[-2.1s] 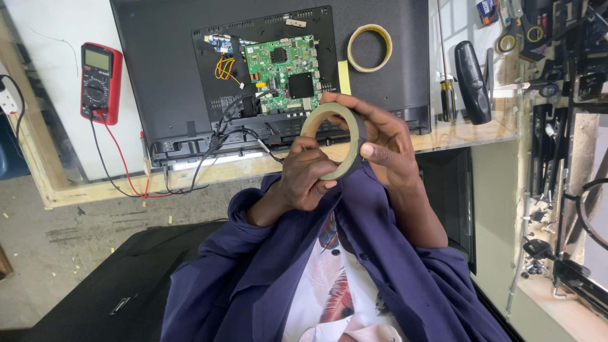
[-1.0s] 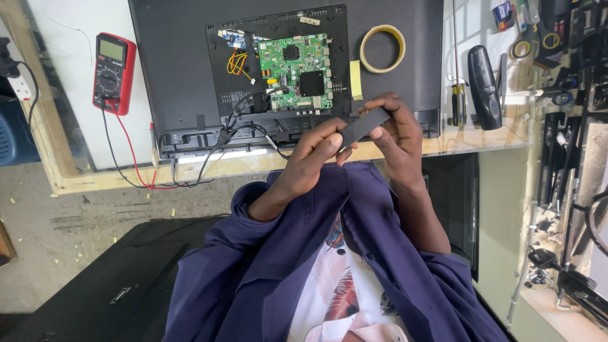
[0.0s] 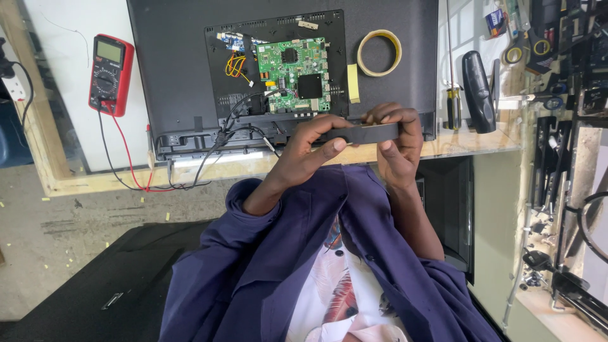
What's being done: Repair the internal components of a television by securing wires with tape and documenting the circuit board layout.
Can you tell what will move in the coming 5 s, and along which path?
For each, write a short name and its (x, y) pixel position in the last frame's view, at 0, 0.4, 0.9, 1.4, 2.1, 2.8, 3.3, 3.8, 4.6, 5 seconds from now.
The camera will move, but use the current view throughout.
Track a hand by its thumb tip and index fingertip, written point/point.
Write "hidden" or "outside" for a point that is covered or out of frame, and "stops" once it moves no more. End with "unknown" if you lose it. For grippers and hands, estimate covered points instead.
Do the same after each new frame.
black tape roll: (359, 135) (339, 115) (329, 110) (324, 108) (326, 107) (328, 109) (325, 113) (325, 115) (327, 120) (344, 129)
left hand: (344, 137)/(359, 126) (357, 150)/(348, 141) (356, 144)/(344, 136) (355, 139)/(343, 131) (356, 139)/(344, 130) (353, 142)/(345, 132) (355, 145)/(345, 135) (355, 144)/(345, 137) (353, 152)/(345, 144) (342, 141)/(338, 152)
right hand: (383, 136)/(384, 122) (367, 143)/(369, 122) (357, 138)/(363, 141) (358, 135)/(362, 136) (362, 131)/(367, 132) (365, 127)/(375, 135) (362, 128)/(374, 138) (361, 128)/(374, 140) (356, 138)/(380, 127) (363, 137)/(349, 98)

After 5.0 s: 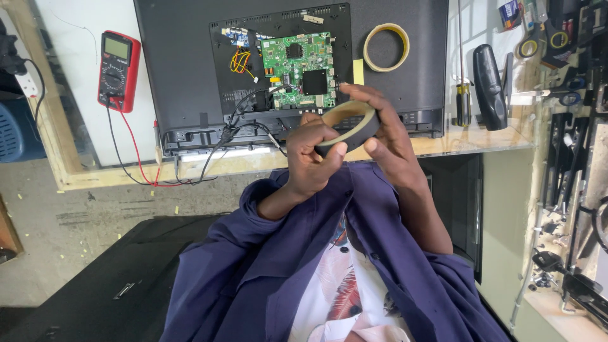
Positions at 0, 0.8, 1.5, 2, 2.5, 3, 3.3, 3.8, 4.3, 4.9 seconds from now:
black tape roll: (347, 128) (359, 131) (359, 121) (353, 127) (360, 119) (359, 111) (355, 107) (355, 135) (353, 143) (346, 145)
left hand: (345, 140)/(342, 151) (352, 125)/(346, 146) (334, 125)/(338, 111) (326, 133)/(329, 117) (333, 139)/(330, 127) (332, 137)/(327, 126) (330, 133)/(327, 126) (317, 125)/(318, 146) (358, 151)/(360, 130) (345, 142)/(346, 127)
right hand: (366, 137)/(353, 96) (376, 128)/(369, 124) (397, 134)/(384, 109) (380, 141)/(382, 127) (380, 141)/(383, 119) (367, 143)/(368, 133) (365, 140)/(368, 130) (360, 152)/(370, 133) (361, 150)/(369, 132) (354, 147)/(364, 125)

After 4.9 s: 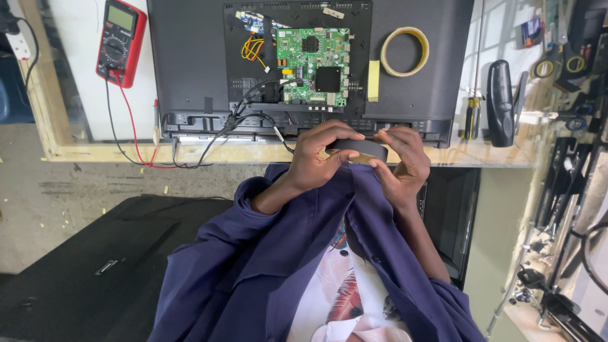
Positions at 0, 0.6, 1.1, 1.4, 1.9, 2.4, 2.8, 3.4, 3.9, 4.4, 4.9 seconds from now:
black tape roll: (358, 151) (423, 79) outside outside outside stops
left hand: (360, 148)/(362, 134) (328, 118)/(326, 84) (293, 154)/(297, 141) (255, 155)/(258, 142) (215, 113)/(219, 104) (202, 86)/(209, 77) (214, 66)/(218, 58) (214, 58)/(219, 53) (214, 57)/(219, 52) (227, 25)/(218, 17) (224, 15)/(228, 12)
right hand: (367, 154)/(379, 133) (444, 70)/(448, 69) outside/(546, 0) outside (416, 39)/(424, 8) (239, 27)/(245, 22) (232, 14)/(228, 15) (235, 13)/(227, 7) (242, 13)/(233, 12) outside/(226, 2) (252, 11)/(243, 11)

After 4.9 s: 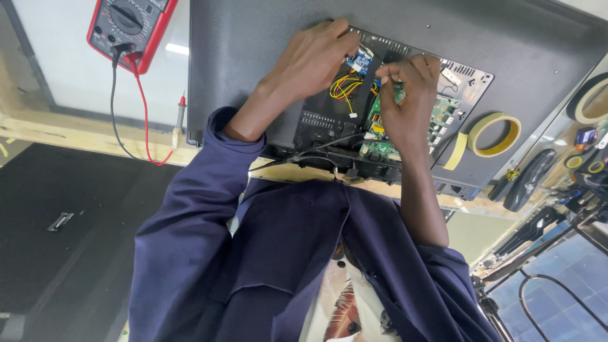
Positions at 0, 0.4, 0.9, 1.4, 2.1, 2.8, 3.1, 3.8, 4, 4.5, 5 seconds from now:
left hand: (335, 49)/(346, 51) (337, 48)/(346, 52) (337, 45)/(343, 53) (340, 46)/(351, 48) (344, 49)/(345, 53) (336, 45)/(345, 50) (331, 45)/(335, 53) (327, 52)/(329, 58) (324, 53)/(327, 57) (321, 43)/(322, 45) (320, 39)/(318, 42)
right hand: (389, 81)/(378, 77) (394, 85)/(382, 82) (397, 87)/(386, 85) (399, 88)/(389, 85) (399, 90)/(391, 85) (400, 89)/(390, 87) (399, 89)/(389, 88) stops

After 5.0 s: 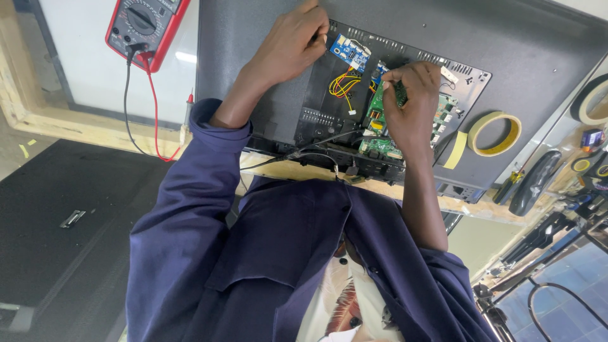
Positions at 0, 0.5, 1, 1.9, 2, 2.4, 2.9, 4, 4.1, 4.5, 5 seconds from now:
left hand: (317, 36)/(315, 38) (324, 44)/(322, 40) (327, 45)/(323, 38) (323, 42)/(320, 40) stops
right hand: (388, 84)/(383, 83) (400, 68)/(393, 65) (393, 54)/(390, 49) (389, 46)/(381, 50) (386, 44)/(382, 45) (379, 40)/(377, 42) (380, 37)/(380, 42) (373, 45)/(375, 34) (371, 44)/(375, 37) (383, 42)/(383, 47) (375, 60)/(381, 67)

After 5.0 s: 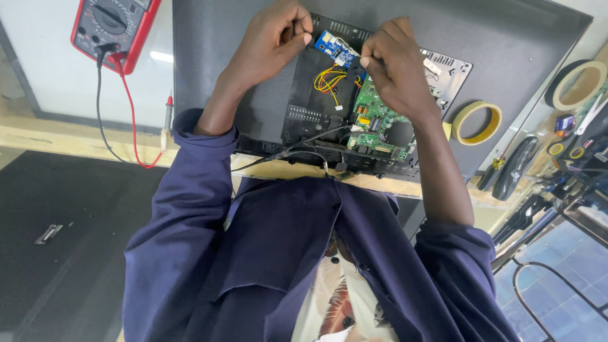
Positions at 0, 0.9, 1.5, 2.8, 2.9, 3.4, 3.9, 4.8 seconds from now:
small blue circuit board with yellow wires: (347, 55) (357, 58) (365, 52) (330, 66) stops
strip of black tape: (355, 68) (353, 92) (349, 106) hidden hidden hidden hidden hidden
left hand: (311, 34)/(304, 39) (355, 45)/(344, 37) (353, 46)/(342, 32) (292, 97)/(289, 85) (288, 113)/(289, 105) (279, 179)/(281, 175) (281, 223)/(285, 219) (340, 245)/(341, 233)
right hand: (364, 55)/(371, 62) (360, 83)/(361, 91) (347, 116)/(348, 113) (361, 176)/(357, 166) (360, 178)/(355, 168) (340, 206)/(332, 199) (317, 234)/(312, 226) (357, 249)/(353, 239)

